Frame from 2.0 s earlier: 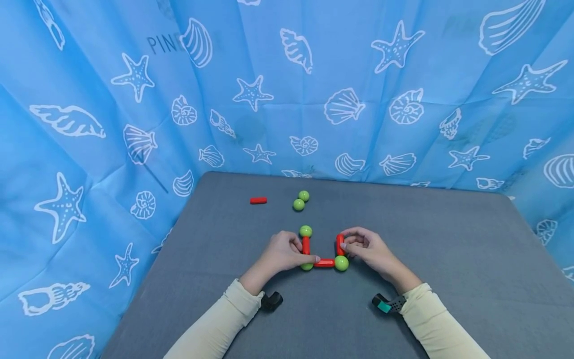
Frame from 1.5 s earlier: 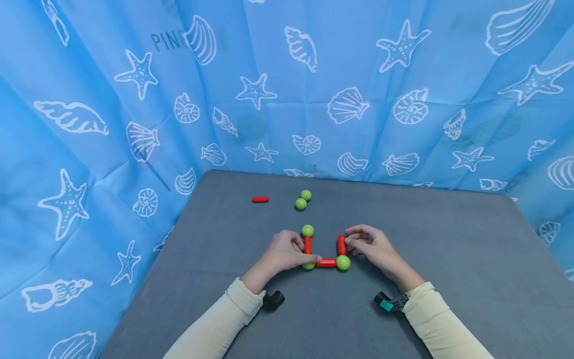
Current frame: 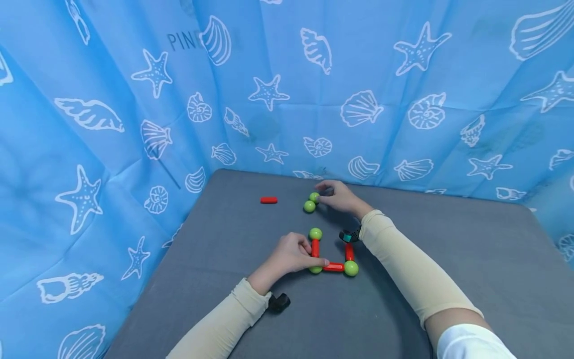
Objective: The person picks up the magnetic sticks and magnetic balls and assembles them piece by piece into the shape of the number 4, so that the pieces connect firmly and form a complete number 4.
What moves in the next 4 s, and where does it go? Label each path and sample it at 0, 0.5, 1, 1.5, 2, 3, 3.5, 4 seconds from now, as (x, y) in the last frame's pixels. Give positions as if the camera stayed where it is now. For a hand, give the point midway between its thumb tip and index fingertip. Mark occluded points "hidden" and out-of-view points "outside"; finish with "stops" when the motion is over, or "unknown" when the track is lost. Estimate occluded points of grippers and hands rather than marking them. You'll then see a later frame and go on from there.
green magnetic ball: (315, 197) (314, 197) (326, 199) (340, 216) (350, 233) stops
right hand: (321, 193) (320, 194) (332, 196) (347, 212) (356, 230) (353, 237) stops

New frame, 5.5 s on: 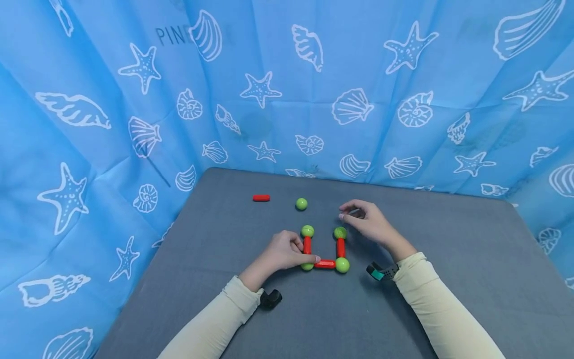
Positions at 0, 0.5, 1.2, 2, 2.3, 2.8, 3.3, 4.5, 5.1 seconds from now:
red magnetic stick: (261, 198) (261, 198) (261, 198) (261, 198) (260, 198) (263, 193) (285, 179) (352, 227) (357, 259)
right hand: (346, 214) (320, 198) (286, 192) (268, 195) (268, 198) (270, 194) (293, 180) (358, 228) (363, 254)

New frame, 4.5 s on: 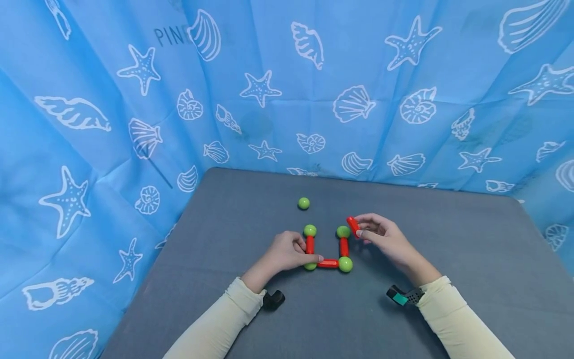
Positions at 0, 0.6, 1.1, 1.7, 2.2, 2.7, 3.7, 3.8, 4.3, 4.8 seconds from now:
red magnetic stick: (354, 226) (360, 258) (357, 276) (352, 283) (350, 283) (348, 283) (347, 283) (347, 283) (348, 280) (347, 272)
right hand: (361, 227) (366, 254) (363, 270) (360, 277) (359, 279) (356, 281) (358, 265) (358, 263) (355, 261) (354, 253)

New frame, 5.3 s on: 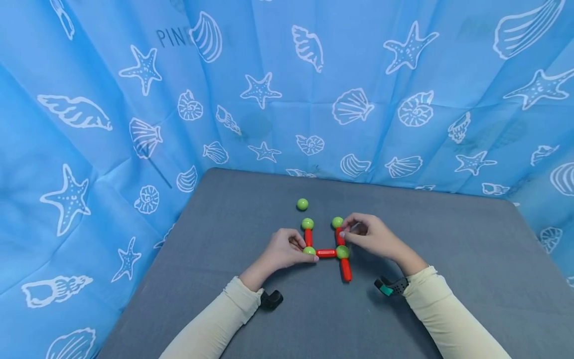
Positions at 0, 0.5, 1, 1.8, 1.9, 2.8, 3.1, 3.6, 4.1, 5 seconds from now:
green magnetic ball: (302, 204) (302, 204) (302, 204) (301, 203) (302, 203) (333, 222) (344, 249) (353, 276) (352, 285) (348, 289)
right hand: (347, 233) (324, 206) (309, 200) (305, 202) (306, 202) (338, 223) (350, 249) (358, 275) (357, 284) (357, 266)

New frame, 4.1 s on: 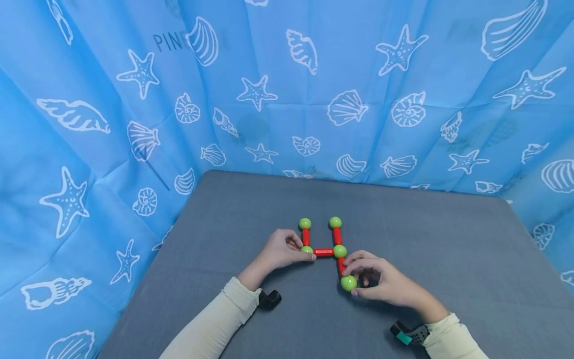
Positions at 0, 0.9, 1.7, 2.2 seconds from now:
green magnetic ball: (349, 283) (345, 287) (344, 288) (338, 277)
right hand: (354, 282) (354, 264) (349, 252) (347, 245)

